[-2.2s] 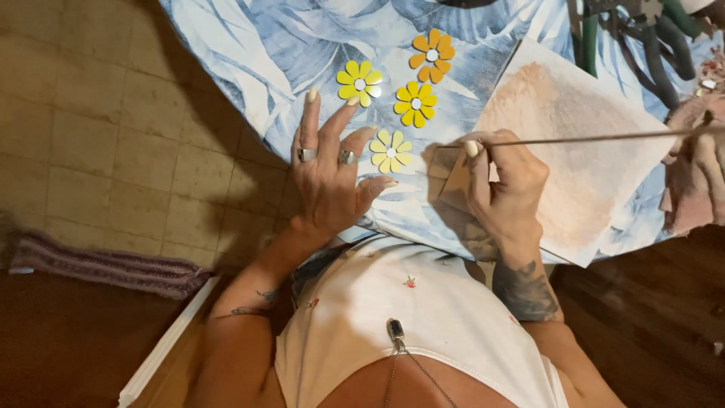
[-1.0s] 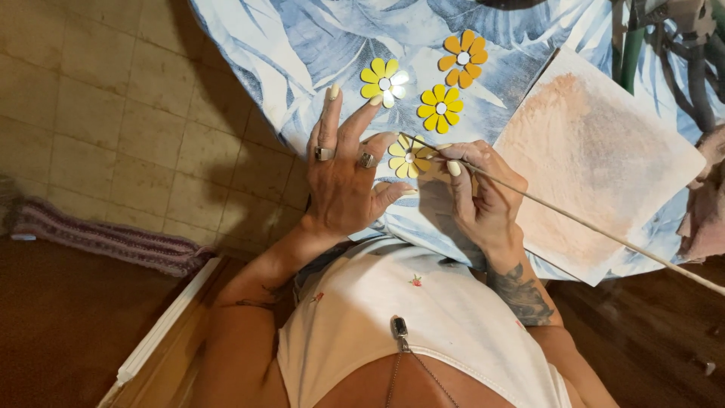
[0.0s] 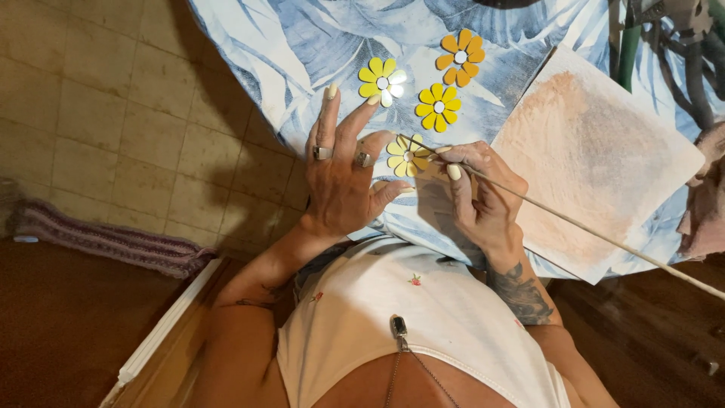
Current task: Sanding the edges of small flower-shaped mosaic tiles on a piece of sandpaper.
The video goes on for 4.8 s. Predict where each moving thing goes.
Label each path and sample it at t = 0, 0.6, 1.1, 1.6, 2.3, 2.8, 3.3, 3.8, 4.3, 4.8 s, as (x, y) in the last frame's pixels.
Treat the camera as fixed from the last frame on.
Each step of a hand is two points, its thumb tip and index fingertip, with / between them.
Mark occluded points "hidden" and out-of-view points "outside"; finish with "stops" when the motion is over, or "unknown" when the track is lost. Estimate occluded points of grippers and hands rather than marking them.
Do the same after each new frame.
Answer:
long thin wooden stick: (563, 218) (561, 218) (564, 214) (564, 216) (578, 187) (591, 187) (580, 193) (581, 196) (581, 181) (575, 202)
left hand: (402, 192)/(391, 135) (404, 191)/(395, 130) (403, 192)/(393, 131) (404, 191)/(392, 131) (387, 221)/(371, 147) (385, 211)/(378, 154) stops
right hand: (456, 163)/(443, 154) (453, 167)/(443, 159) (460, 163)/(448, 153) (461, 163)/(448, 153) (496, 175)/(483, 171) (493, 169)/(477, 170) (482, 170)/(467, 167) (478, 171)/(466, 163) (490, 172)/(473, 170) (476, 173)/(464, 167)

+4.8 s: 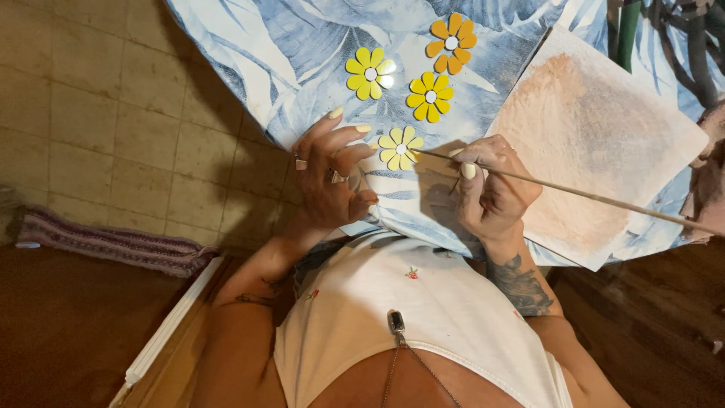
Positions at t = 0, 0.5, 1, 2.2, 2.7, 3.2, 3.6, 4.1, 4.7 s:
long thin wooden stick: (571, 193) (569, 192) (567, 191) (538, 66) hidden hidden hidden hidden hidden
pale yellow petal tile: (416, 143) (416, 143) (417, 143) (420, 143) (420, 143) (420, 143) (419, 142) (421, 144) (520, 206)
left hand: (379, 204)/(372, 153) (379, 204)/(373, 153) (377, 206)/(373, 155) (374, 215)/(369, 160) (371, 202)/(372, 154) (374, 201)/(372, 149) (376, 202)/(370, 153) (380, 201)/(373, 152) (494, 227)/(499, 201)
right hand: (467, 166)/(456, 160) (462, 165)/(449, 160) (466, 165)/(452, 159) (515, 122)/(505, 138) unknown

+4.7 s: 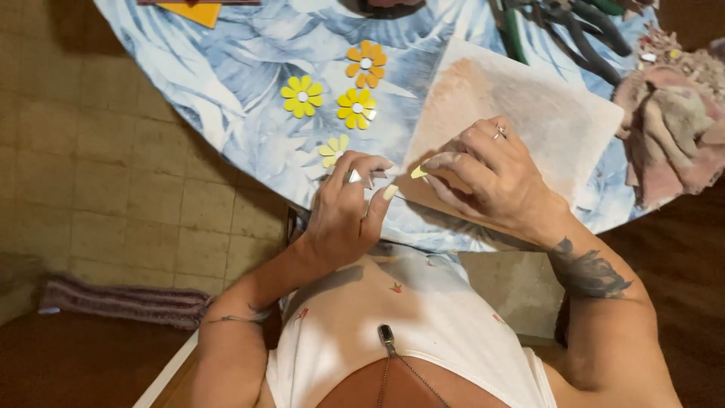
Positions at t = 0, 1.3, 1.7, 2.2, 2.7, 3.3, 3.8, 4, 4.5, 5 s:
pale yellow petal tile: (418, 172) (475, 182) hidden hidden hidden hidden hidden hidden hidden hidden
left hand: (385, 186)/(390, 166) (465, 206)/(482, 187) (472, 251)/(483, 210) (465, 270)/(481, 215) (471, 281)/(481, 217) (461, 280)/(486, 213) (466, 281)/(484, 212) (466, 279)/(480, 214) (468, 283)/(485, 214) (471, 281)/(489, 212)
right hand: (426, 172)/(432, 164) (482, 196)/(479, 211) (525, 216)/(532, 216) (472, 132)/(479, 135) (456, 84)/(461, 85) (468, 91)/(462, 107) (491, 153)/(498, 154) (462, 95)/(466, 96) (475, 107)/(477, 107) (519, 188)/(524, 192)

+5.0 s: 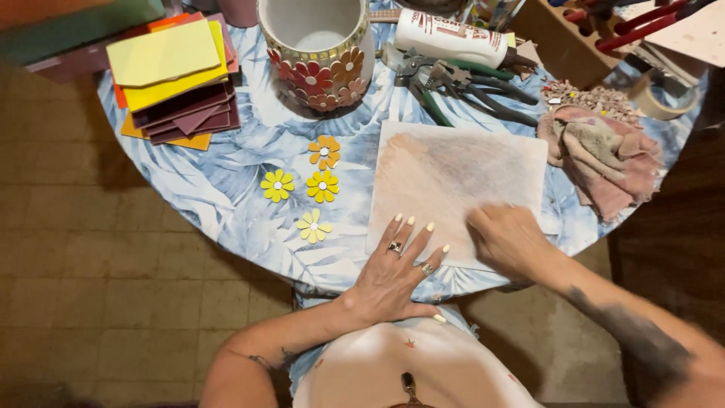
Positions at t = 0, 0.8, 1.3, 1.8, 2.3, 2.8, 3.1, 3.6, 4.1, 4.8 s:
pale yellow petal tile: hidden hidden hidden (466, 206) (455, 208) (450, 210) (448, 215) (450, 223) (447, 226) hidden
left hand: (446, 319)/(445, 250) (444, 320)/(447, 249) (458, 302)/(453, 239) (462, 238)/(451, 206) (460, 225)/(449, 193) (454, 229)/(446, 212) (450, 229)/(444, 211) (451, 232)/(448, 216) (447, 239)/(446, 219) (437, 296)/(428, 245)
right hand: (474, 226)/(480, 229) (404, 154)/(409, 155) (506, 195)/(517, 199) (471, 199)/(474, 222) (465, 210)/(456, 222) (460, 219)/(452, 230) (459, 220)/(457, 246) (460, 219)/(466, 245) (451, 221)/(460, 246) (463, 227)/(472, 231)

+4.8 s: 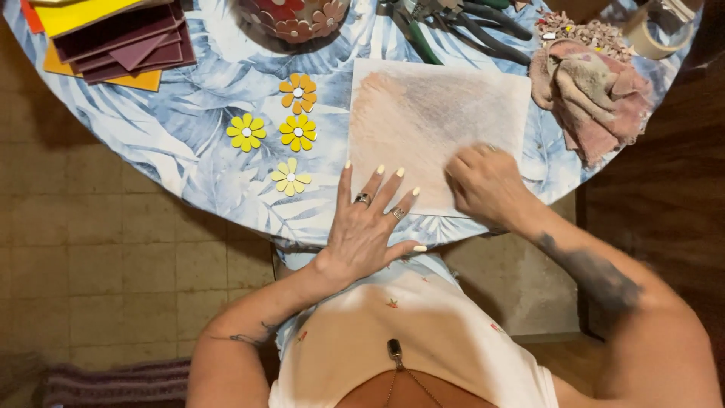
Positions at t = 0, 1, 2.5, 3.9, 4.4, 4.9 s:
left hand: (425, 245)/(416, 194) (427, 258)/(416, 194) (443, 199)/(450, 171) (435, 252)/(425, 194) (439, 257)/(427, 190) (440, 258)/(429, 190)
right hand: (451, 174)/(460, 178) (388, 127)/(396, 119) (458, 184)/(462, 200) (387, 143)/(398, 141) (465, 145)/(474, 147) (488, 152)/(499, 150)

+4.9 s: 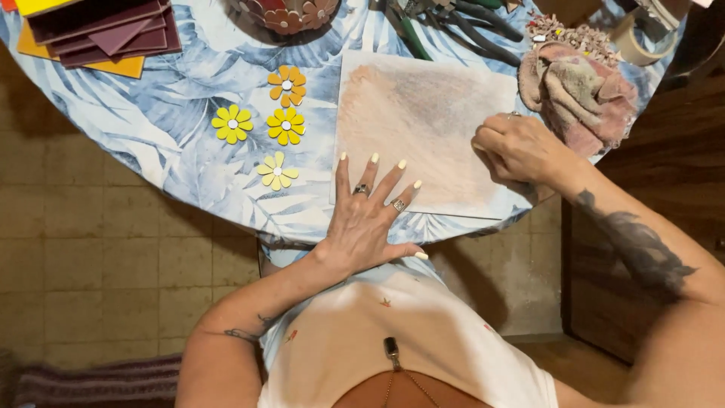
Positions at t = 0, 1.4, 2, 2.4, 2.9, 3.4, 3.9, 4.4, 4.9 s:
right hand: (477, 150)/(488, 149) (387, 128)/(393, 132) (378, 131)/(382, 135) (476, 149)/(483, 150) (470, 151)/(476, 146) (468, 150)/(478, 165) (450, 147)/(460, 148) (478, 149)/(484, 150) (405, 140)/(410, 139)

